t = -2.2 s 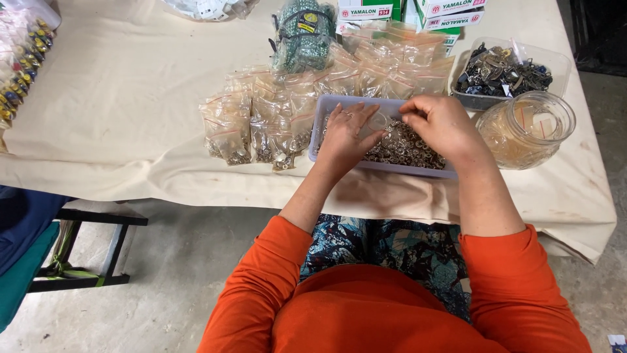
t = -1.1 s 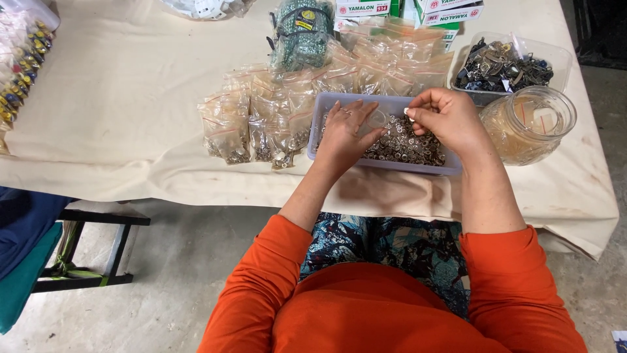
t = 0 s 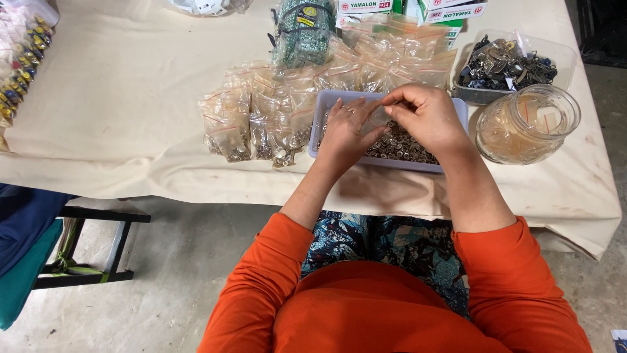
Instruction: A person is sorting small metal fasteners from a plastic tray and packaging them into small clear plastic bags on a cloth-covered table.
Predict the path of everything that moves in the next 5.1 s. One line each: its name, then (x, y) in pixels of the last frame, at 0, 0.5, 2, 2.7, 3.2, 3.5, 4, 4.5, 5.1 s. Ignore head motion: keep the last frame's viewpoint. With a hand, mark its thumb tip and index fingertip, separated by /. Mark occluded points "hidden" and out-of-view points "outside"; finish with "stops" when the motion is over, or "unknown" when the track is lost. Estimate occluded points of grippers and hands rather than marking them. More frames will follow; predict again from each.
small silver metal fastener: hidden hidden hidden hidden (410, 111) (397, 111) (386, 104) hidden hidden
right hand: (389, 111)/(381, 105) (398, 154)/(394, 138) (386, 108)/(380, 103) (401, 143)/(397, 135) (418, 114)/(412, 109) (402, 103)/(395, 99) (393, 104)/(389, 97) (404, 119)/(398, 112) (402, 133)/(400, 132)

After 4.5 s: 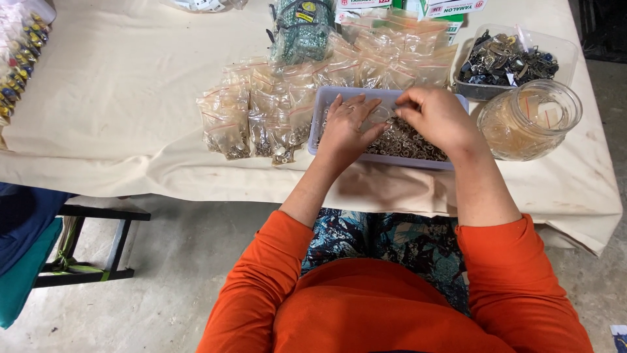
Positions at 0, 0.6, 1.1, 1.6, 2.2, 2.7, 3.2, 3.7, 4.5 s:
small silver metal fastener: hidden (396, 128) (389, 102) hidden hidden hidden hidden hidden hidden
small silver metal fastener: hidden hidden hidden hidden hidden hidden (397, 90) (387, 103) hidden
right hand: (403, 115)/(398, 108) (402, 129)/(400, 128) (392, 112)/(390, 99) (388, 111)/(382, 102) (394, 149)/(393, 142) (407, 148)/(403, 143) (400, 100)/(402, 90) (393, 107)/(388, 102) (412, 123)/(407, 121)

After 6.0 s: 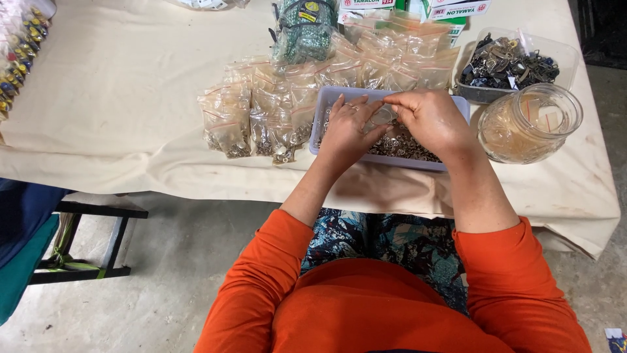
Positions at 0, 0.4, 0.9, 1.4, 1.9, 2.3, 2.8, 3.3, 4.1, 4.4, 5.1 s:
small silver metal fastener: hidden hidden hidden (413, 107) (417, 94) (392, 101) hidden hidden hidden hidden hidden
right hand: (396, 108)/(385, 102) (401, 107)/(393, 104) (397, 135)/(393, 130) (414, 116)/(410, 112) (416, 100)/(410, 96) (394, 101)/(387, 96) (406, 119)/(404, 109) (414, 140)/(411, 136) (398, 110)/(395, 104) (393, 108)/(389, 102) (402, 141)/(399, 135)

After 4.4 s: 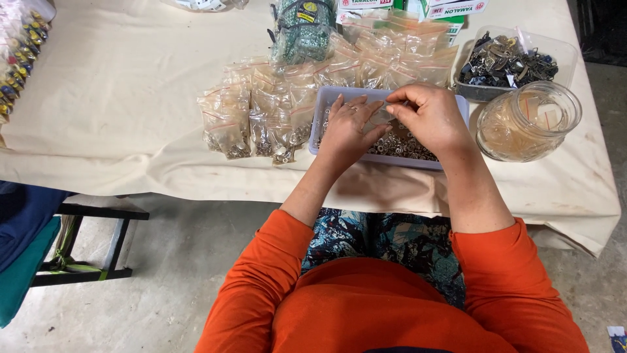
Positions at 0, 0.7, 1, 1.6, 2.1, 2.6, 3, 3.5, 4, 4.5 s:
small clear plastic bag: (379, 117) (379, 117) (379, 117) (379, 116) (380, 118) (379, 117) (377, 117) (365, 103) (370, 109) (376, 114)
left hand: (389, 130)/(382, 103) (388, 129)/(380, 103) (388, 128)/(380, 103) (389, 129)/(382, 103) (388, 129)/(381, 102) (388, 129)/(380, 103) (388, 128)/(380, 103) (375, 109)/(361, 87) (383, 117)/(371, 94) (386, 124)/(378, 99)
right hand: (392, 107)/(387, 101) (401, 140)/(398, 134) (407, 117)/(404, 112) (394, 100)/(390, 95) (397, 136)/(393, 122) (404, 133)/(403, 132) (390, 110)/(388, 101) (370, 150)/(369, 125) (415, 127)/(411, 121) (418, 120)/(410, 113)

